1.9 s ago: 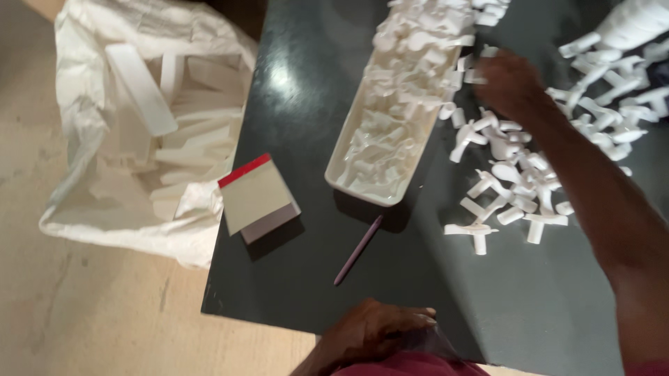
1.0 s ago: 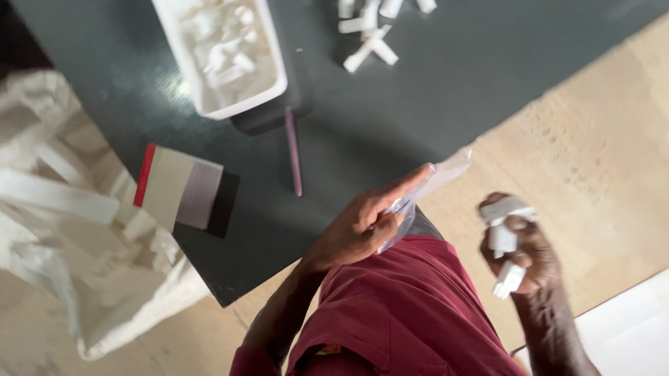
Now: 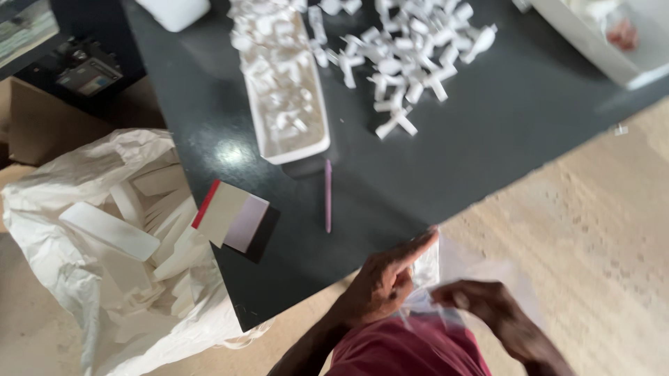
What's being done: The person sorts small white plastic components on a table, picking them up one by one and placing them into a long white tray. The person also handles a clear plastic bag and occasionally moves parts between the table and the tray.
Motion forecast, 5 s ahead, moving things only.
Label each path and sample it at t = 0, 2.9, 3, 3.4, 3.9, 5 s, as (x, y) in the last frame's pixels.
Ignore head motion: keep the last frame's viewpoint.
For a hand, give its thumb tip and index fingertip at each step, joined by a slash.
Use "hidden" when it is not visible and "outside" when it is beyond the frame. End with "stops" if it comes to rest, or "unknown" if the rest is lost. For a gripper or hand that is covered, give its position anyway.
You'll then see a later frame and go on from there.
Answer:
clear plastic bag: (439, 280) hidden hidden hidden hidden (403, 241)
right hand: (463, 297)/(447, 294) outside outside outside outside (297, 112)/(280, 102)

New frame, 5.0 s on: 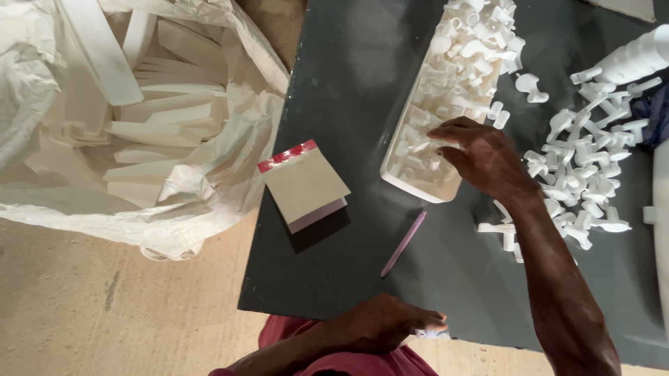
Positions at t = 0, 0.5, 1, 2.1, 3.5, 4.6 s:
white plastic handle piece: hidden (449, 150) (498, 167) hidden hidden hidden
left hand: (408, 330)/(441, 323) (413, 339)/(443, 324) (410, 345)/(442, 325) (411, 339)/(445, 326) stops
right hand: (436, 155)/(429, 133) (460, 146)/(452, 139) (512, 158)/(505, 157) (444, 160)/(430, 148) (452, 169)/(444, 153) (443, 142)/(453, 124)

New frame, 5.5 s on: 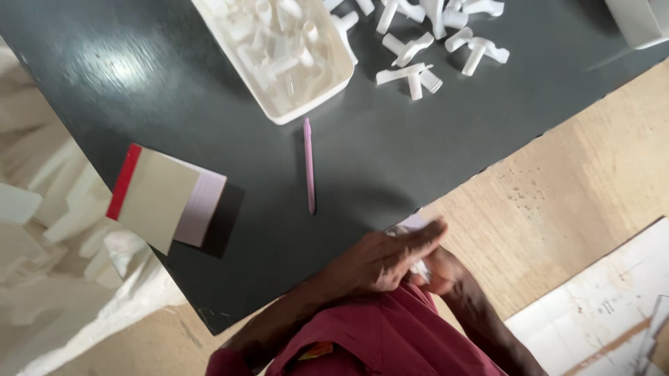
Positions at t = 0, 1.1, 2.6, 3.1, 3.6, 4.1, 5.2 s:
clear plastic bag: (416, 235) (395, 233) (398, 213) stops
left hand: (414, 254)/(435, 222) (376, 231)/(395, 203) (381, 212)/(401, 193) (385, 206)/(398, 212) (376, 208)/(392, 212) (385, 223)/(399, 198) (380, 209)/(389, 204)
right hand: (405, 256)/(398, 259) (336, 53)/(316, 19) outside outside outside outside outside

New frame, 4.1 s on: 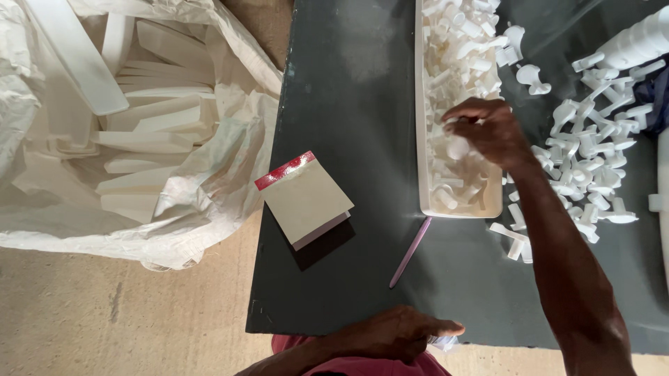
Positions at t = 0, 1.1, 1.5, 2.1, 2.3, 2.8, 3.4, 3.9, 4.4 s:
long white tray: (458, 104) (458, 104) (457, 100) (418, 125) (426, 131) stops
white plastic handle piece: hidden hidden hidden hidden (433, 139) (493, 155) hidden hidden hidden
left hand: (429, 343)/(455, 331) (431, 328)/(440, 329) (427, 322)/(411, 328) (432, 323)/(406, 334) (438, 323)/(410, 336) (444, 326)/(408, 337) (427, 344)/(457, 329) (432, 347)/(459, 328) (427, 345)/(463, 328)
right hand: (452, 120)/(448, 117) (467, 111)/(478, 77) (400, 147)/(427, 140) (355, 163)/(373, 161) (415, 147)/(416, 135) (503, 136)/(500, 127) (458, 173)/(452, 157) (441, 180)/(427, 161) (426, 186)/(433, 173)

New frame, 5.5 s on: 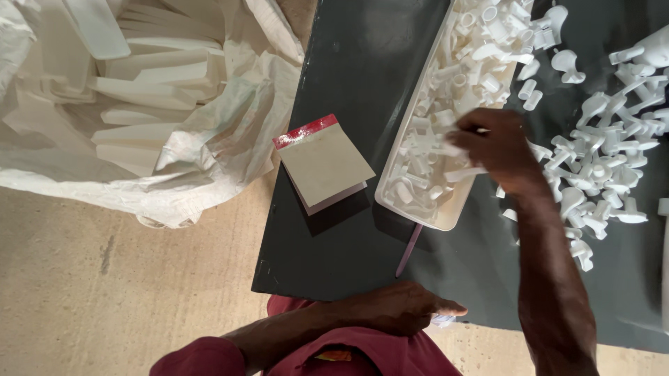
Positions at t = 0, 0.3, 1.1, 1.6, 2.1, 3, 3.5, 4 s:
white plastic handle piece: (460, 162) (514, 174) hidden hidden hidden hidden hidden hidden
white plastic handle piece: hidden hidden (446, 183) (471, 208) hidden hidden hidden hidden
left hand: (428, 316)/(465, 306) (427, 320)/(466, 308) (426, 327)/(468, 309) (426, 327)/(469, 308) (428, 325)/(470, 310) (426, 322)/(469, 311) (428, 329)/(469, 309) (433, 330)/(469, 312)
right hand: (447, 137)/(454, 138) (517, 149)/(517, 147) (452, 187)/(451, 180) (456, 180)/(453, 155) (456, 190)/(447, 180) (426, 179)/(421, 174) (429, 189)/(428, 185) (420, 209)/(418, 192)

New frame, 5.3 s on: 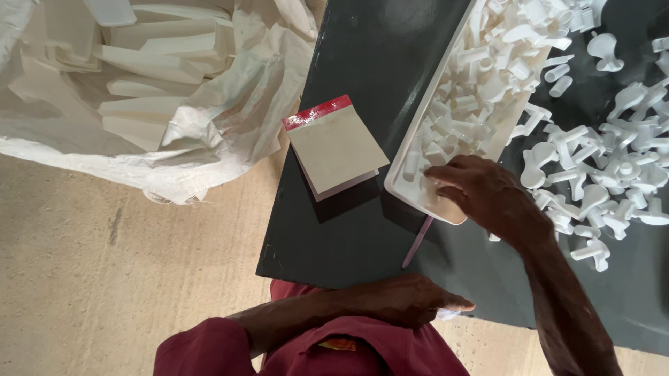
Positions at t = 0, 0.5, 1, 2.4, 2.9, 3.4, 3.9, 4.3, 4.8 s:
white plastic handle piece: (431, 186) (503, 160) hidden hidden hidden hidden hidden hidden hidden
white plastic handle piece: hidden hidden hidden (467, 177) (510, 158) hidden hidden hidden hidden
white plastic handle piece: hidden hidden hidden hidden hidden hidden hidden (434, 118) (469, 106)
right hand: (438, 195)/(429, 174) (510, 157)/(512, 145) (459, 207)/(452, 188) (458, 181)/(460, 171) (496, 152)/(499, 148) (461, 149)/(454, 139) (485, 139)/(484, 127) (438, 134)/(434, 108) (468, 118)/(469, 114)

